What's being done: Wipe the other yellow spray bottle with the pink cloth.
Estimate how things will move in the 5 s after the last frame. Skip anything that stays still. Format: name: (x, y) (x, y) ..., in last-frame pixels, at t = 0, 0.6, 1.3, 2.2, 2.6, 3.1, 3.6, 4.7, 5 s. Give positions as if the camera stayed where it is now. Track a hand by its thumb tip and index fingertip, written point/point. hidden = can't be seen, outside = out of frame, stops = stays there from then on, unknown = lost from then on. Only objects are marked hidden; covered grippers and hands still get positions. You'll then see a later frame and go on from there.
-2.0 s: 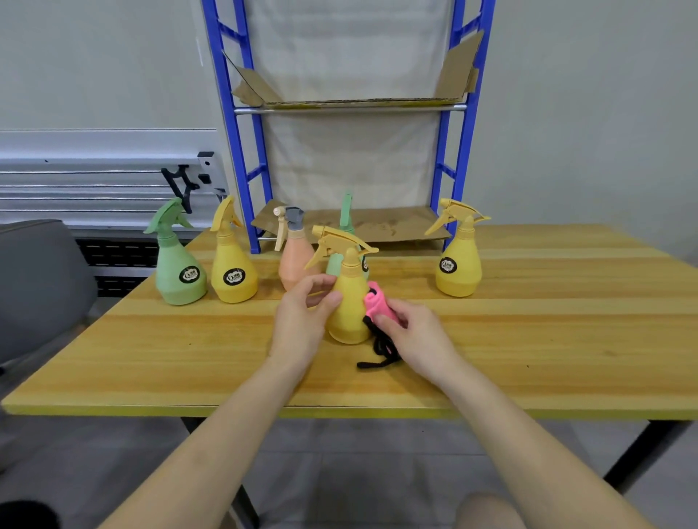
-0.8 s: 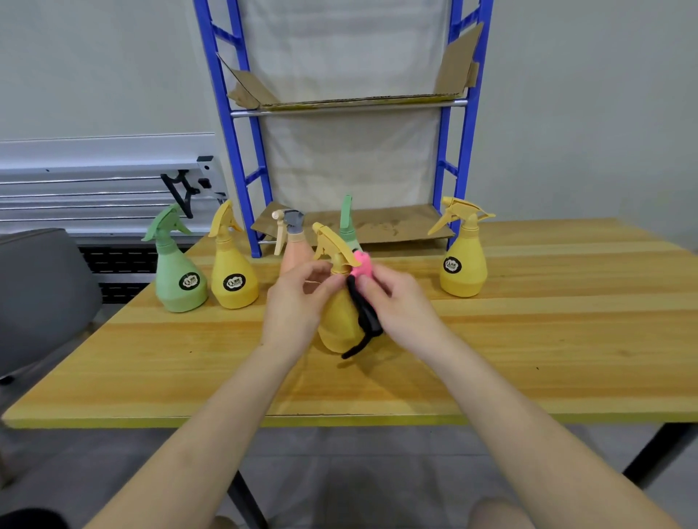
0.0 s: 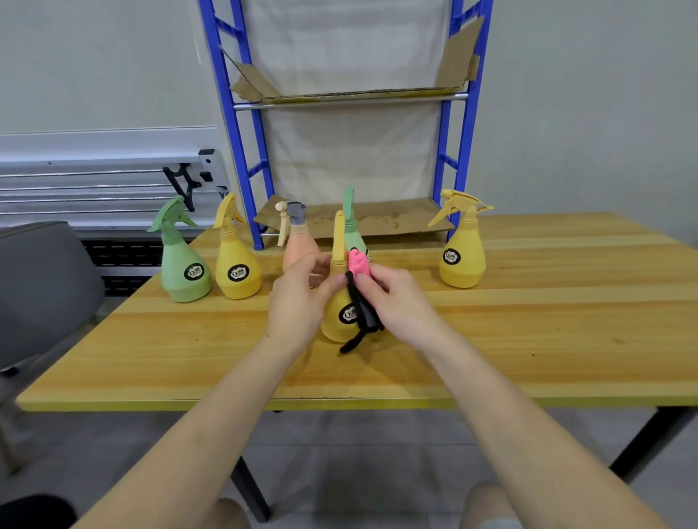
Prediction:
pink cloth with black trim: (360, 277) (350, 277) (353, 290) (362, 302) (356, 287) (354, 273) (366, 285) (385, 287) (345, 280)
yellow spray bottle: (340, 294) (335, 294) (333, 295) (334, 295) (337, 294) (333, 292) (329, 291) (324, 281) (313, 270)
left hand: (345, 274)/(337, 264) (341, 289)/(334, 258) (322, 288)/(325, 263) (317, 292)/(316, 267) (336, 296)/(322, 272) (333, 298)/(315, 275) (306, 293)/(307, 267) (310, 254)/(316, 245) (294, 243)/(315, 242)
right hand: (355, 277)/(352, 293) (349, 272)/(340, 284) (352, 290)/(341, 291) (358, 302)/(362, 315) (352, 288)/(341, 288) (350, 268)/(342, 277) (362, 280)/(354, 290) (391, 280)/(373, 272) (345, 297)/(340, 252)

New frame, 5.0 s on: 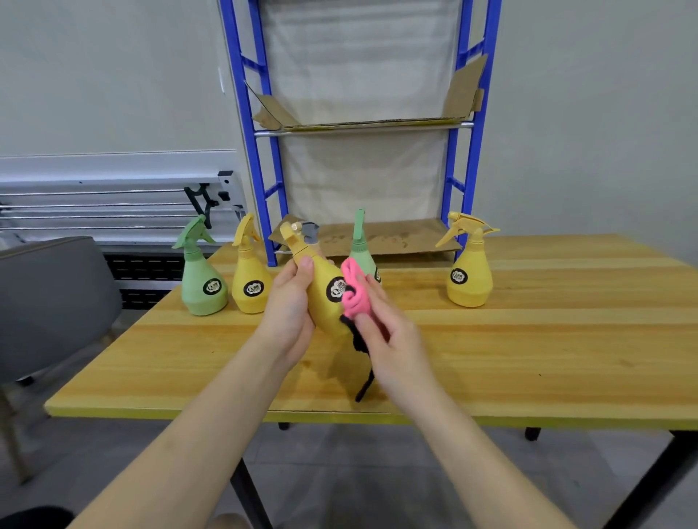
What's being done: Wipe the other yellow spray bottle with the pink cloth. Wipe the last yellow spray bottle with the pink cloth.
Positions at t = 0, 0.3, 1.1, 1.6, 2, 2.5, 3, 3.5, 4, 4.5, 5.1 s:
pink cloth with black trim: (356, 297) (352, 293) (352, 289) (380, 277) (379, 279) (371, 265) (378, 263) (382, 323) (422, 322) (476, 293) (511, 265)
yellow spray bottle: (325, 287) (321, 290) (328, 276) (344, 268) (334, 271) (341, 250) (327, 254) (353, 269) (390, 275) (419, 274) (426, 270)
left hand: (309, 261)/(328, 261) (301, 264)/(321, 261) (325, 243)/(322, 248) (323, 240)/(329, 237) (341, 249)/(324, 241) (324, 233)/(341, 229) (323, 231)/(328, 223) (357, 251)/(349, 231) (407, 271)/(383, 250) (432, 274)/(411, 259) (441, 235)/(431, 221)
right hand: (355, 313)/(351, 271) (353, 304)/(348, 268) (355, 308)/(356, 271) (377, 290)/(381, 255) (378, 273)/(368, 248) (368, 282)/(374, 242) (376, 259)/(365, 230) (384, 297)/(376, 286) (424, 304)/(428, 288) (471, 295)/(473, 270) (506, 265)/(510, 240)

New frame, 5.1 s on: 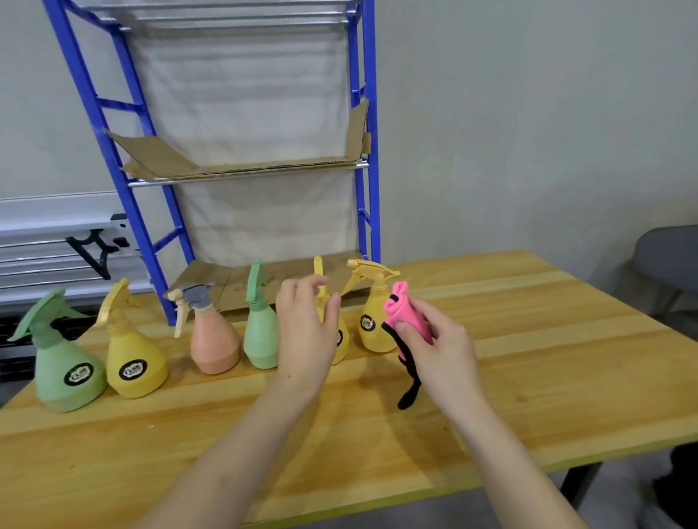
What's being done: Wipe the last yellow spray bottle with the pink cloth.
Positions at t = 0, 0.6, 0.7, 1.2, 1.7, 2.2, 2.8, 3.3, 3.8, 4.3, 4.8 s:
pink cloth with black trim: (405, 320) (425, 313) (430, 308) (420, 306) (384, 309) (359, 313) (366, 315) (364, 313) (363, 309) (368, 309) (386, 325)
yellow spray bottle: (378, 312) (383, 314) (375, 316) (359, 370) (369, 373) (376, 368) (377, 367) (377, 368) (377, 366) (377, 365) (371, 361)
left hand: (334, 293)/(324, 278) (365, 259)/(368, 261) (370, 257)/(373, 256) (344, 300)/(351, 296) (338, 315)/(340, 293) (387, 390)/(350, 348) (388, 386)/(354, 349) (382, 386)/(354, 348) (378, 386)/(357, 355) (380, 388)/(359, 362) (377, 376)/(350, 342)
right hand: (399, 321)/(402, 292) (418, 314)/(417, 284) (422, 307)/(421, 280) (424, 310)/(404, 282) (394, 314)/(367, 284) (374, 318)/(352, 290) (346, 327)/(348, 310) (367, 293)/(343, 304) (356, 304)/(352, 300) (360, 303)/(351, 303) (391, 299)/(366, 299)

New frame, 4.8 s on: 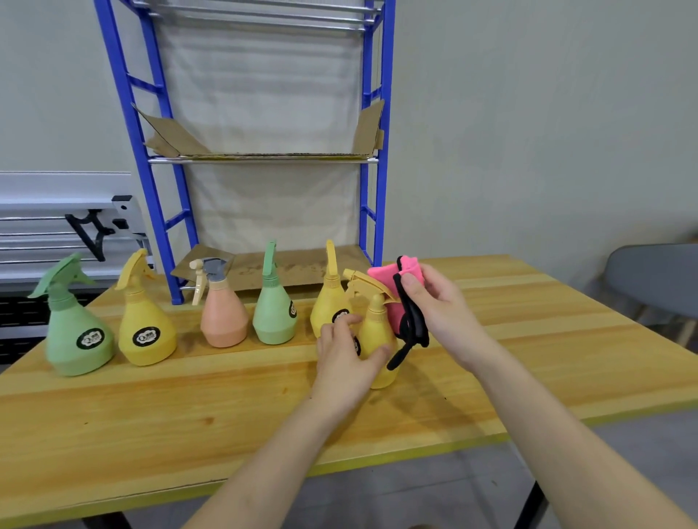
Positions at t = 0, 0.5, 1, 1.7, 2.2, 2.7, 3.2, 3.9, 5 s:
pink cloth with black trim: (400, 294) (419, 266) (373, 280) (389, 285) (390, 275) (403, 325) (398, 331) (378, 325) (398, 339)
left hand: (386, 347)/(360, 318) (381, 330)/(356, 308) (371, 327)/(353, 306) (373, 329)/(360, 304) (371, 331)/(358, 306) (364, 334)/(355, 314) (372, 333)/(361, 313) (379, 346)/(366, 329) (379, 359)/(359, 321)
right hand: (406, 271)/(383, 272) (426, 250)/(413, 243) (379, 282)/(361, 271) (382, 295)/(371, 281) (389, 269)/(376, 266) (407, 314)/(395, 300) (399, 323)/(386, 305) (371, 324)/(372, 300) (397, 328)/(382, 323)

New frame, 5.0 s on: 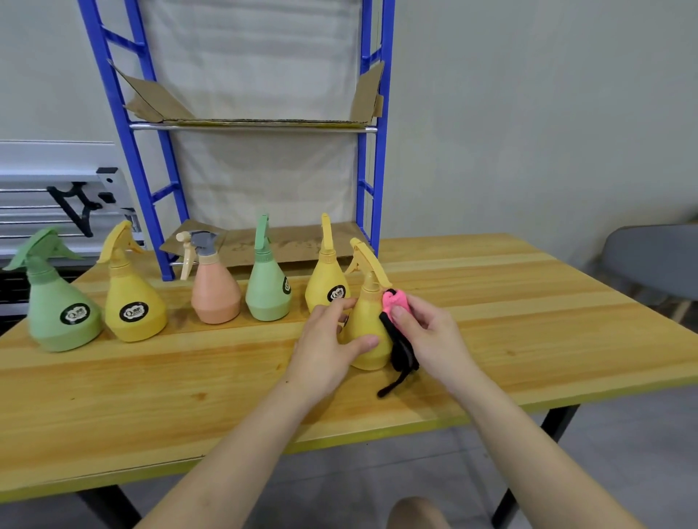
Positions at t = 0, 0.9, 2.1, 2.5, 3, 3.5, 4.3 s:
pink cloth with black trim: (396, 315) (355, 313) (354, 336) (356, 342) (352, 331) (354, 333) (349, 308)
yellow spray bottle: (369, 320) (336, 322) (326, 327) (324, 325) (327, 326) (331, 329) (332, 331)
left hand: (376, 335)/(355, 296) (344, 296)/(338, 284) (319, 297)/(326, 290) (334, 297)/(319, 295) (324, 301)/(320, 284) (335, 306)/(324, 289) (324, 315)/(325, 303)
right hand: (395, 304)/(379, 299) (356, 308)/(339, 295) (355, 329)/(343, 328) (355, 338)/(347, 321) (353, 329)/(341, 312) (354, 315)/(337, 316) (348, 295)/(330, 297)

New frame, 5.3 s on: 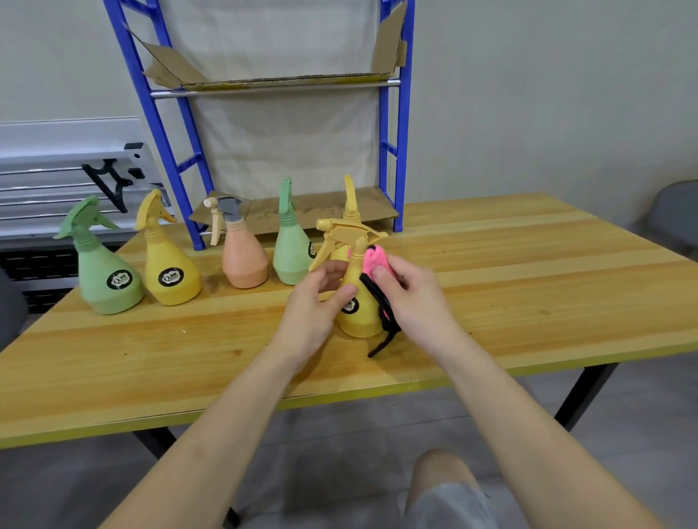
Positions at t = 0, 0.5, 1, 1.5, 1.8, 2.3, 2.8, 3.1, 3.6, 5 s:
pink cloth with black trim: (377, 273) (382, 293) (395, 303) (379, 276) (380, 308) (377, 306) (363, 283) (375, 306) (387, 271) (359, 292)
yellow spray bottle: (357, 291) (358, 289) (363, 286) (360, 289) (350, 288) (347, 287) (345, 291) (346, 290) (328, 250) (320, 239)
left hand: (353, 286)/(350, 265) (357, 284)/(350, 265) (350, 284)/(353, 261) (363, 270)/(358, 257) (343, 272)/(347, 251) (339, 265)/(341, 239) (351, 273)/(347, 250) (347, 272)/(347, 247) (304, 212)/(309, 202) (315, 226)/(294, 197)
right hand: (375, 264)/(359, 272) (382, 279)/(365, 278) (392, 296)/(382, 305) (377, 266)/(359, 261) (383, 305)/(369, 297) (374, 300)/(366, 307) (362, 280)/(349, 267) (374, 304)/(366, 311) (397, 259)/(379, 239) (360, 257)/(338, 262)

